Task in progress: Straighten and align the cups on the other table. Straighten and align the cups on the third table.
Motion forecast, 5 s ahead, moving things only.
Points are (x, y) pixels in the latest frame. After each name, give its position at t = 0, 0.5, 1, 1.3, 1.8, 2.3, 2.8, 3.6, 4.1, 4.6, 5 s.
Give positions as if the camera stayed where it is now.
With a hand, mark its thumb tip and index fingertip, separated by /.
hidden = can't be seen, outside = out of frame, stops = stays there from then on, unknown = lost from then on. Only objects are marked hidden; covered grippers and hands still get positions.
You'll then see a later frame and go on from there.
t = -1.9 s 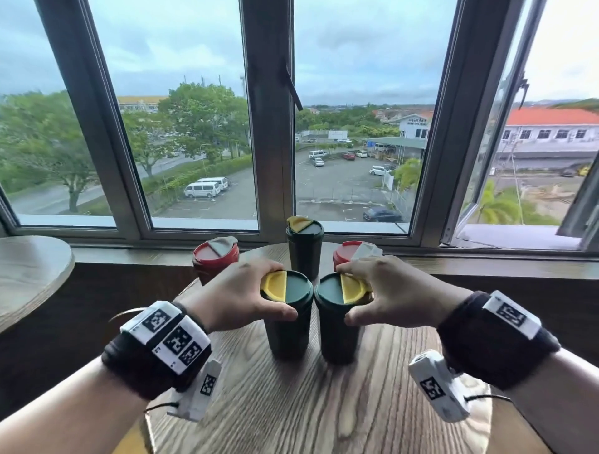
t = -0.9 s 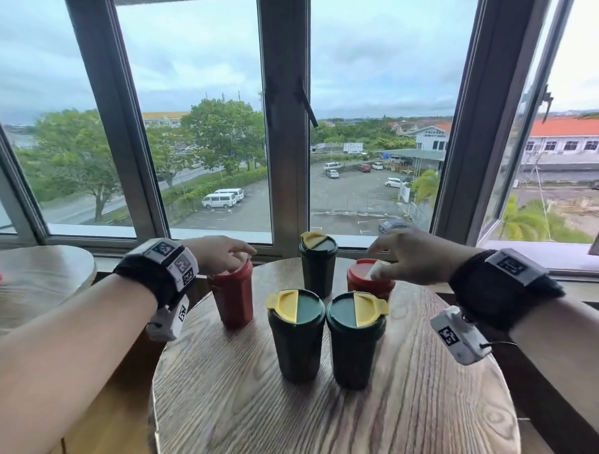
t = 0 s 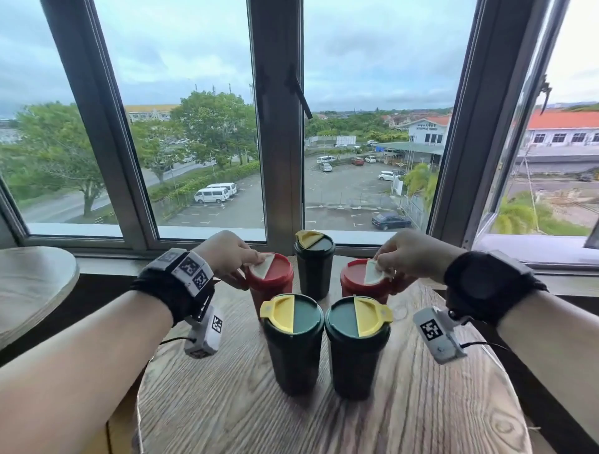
red cup with white lid flap: (270, 284) (297, 282) (298, 285) (297, 285) (301, 282) (301, 282) (301, 282) (301, 282) (301, 282) (301, 282) hidden
red cup with white lid flap: (366, 282) (350, 283) (350, 285) (350, 285) (351, 284) (351, 284) (351, 284) (351, 284) (351, 284) hidden hidden
green cup with yellow lid flap: (314, 263) (314, 263) (314, 263) (314, 263) (314, 263) (318, 250) (327, 250) (324, 256) (352, 263) hidden hidden
left hand: (262, 261)/(255, 268) (290, 267)/(284, 276) (288, 266)/(282, 275) (290, 265)/(283, 276) (292, 262)/(283, 276) (292, 259)/(283, 276) (291, 261)/(284, 278) (282, 256)/(278, 275) (229, 343)/(231, 351) unknown
right hand: (387, 269)/(381, 275) (367, 267)/(359, 273) (367, 268)/(361, 274) (367, 267)/(359, 271) (351, 241)/(355, 234) (304, 237)/(294, 238) (327, 234)/(323, 237) (320, 240)/(314, 234) (362, 271)/(332, 253) unknown

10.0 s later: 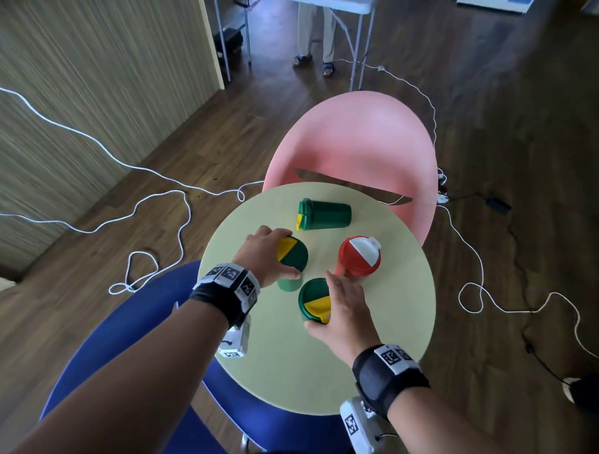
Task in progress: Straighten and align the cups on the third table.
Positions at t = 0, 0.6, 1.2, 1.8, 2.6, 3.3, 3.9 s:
green cup with yellow lid flap: (324, 215) (324, 215) (323, 217) (310, 212) (319, 218) stops
left hand: (299, 273)/(290, 232) (303, 268)/(294, 241) (302, 269)/(293, 240) (303, 267)/(294, 240) (303, 269)/(290, 240) (295, 269)/(277, 251) (286, 270)/(281, 251)
right hand: (309, 322)/(328, 276) (341, 258)/(349, 235) (320, 219)/(302, 201) (320, 215)/(289, 191) (325, 214)/(307, 181) (306, 323)/(328, 282) (315, 324)/(324, 291)

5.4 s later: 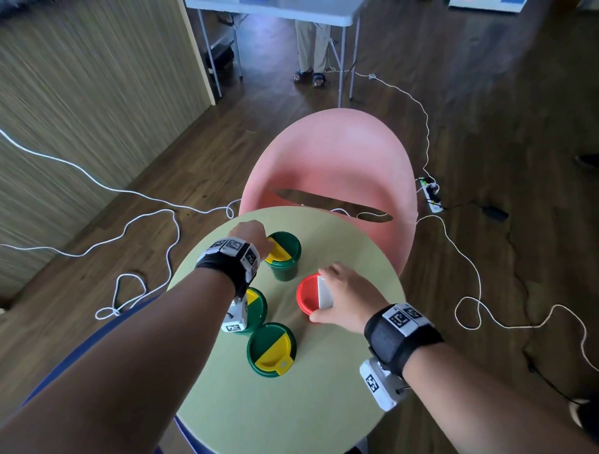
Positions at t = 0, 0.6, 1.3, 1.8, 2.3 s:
green cup with yellow lid flap: (283, 255) (288, 256) (280, 272) (278, 278) (278, 278)
red cup with white lid flap: (315, 296) (317, 298) (311, 309) (303, 311) (304, 312)
left hand: (264, 243)/(260, 243) (274, 244)/(272, 240) (271, 248)/(281, 241) (269, 257)/(279, 249) (274, 269)/(274, 249)
right hand: (312, 317)/(322, 278) (322, 295)/(334, 294) (327, 310)/(333, 313) (319, 314)/(319, 325) (311, 309)/(321, 316)

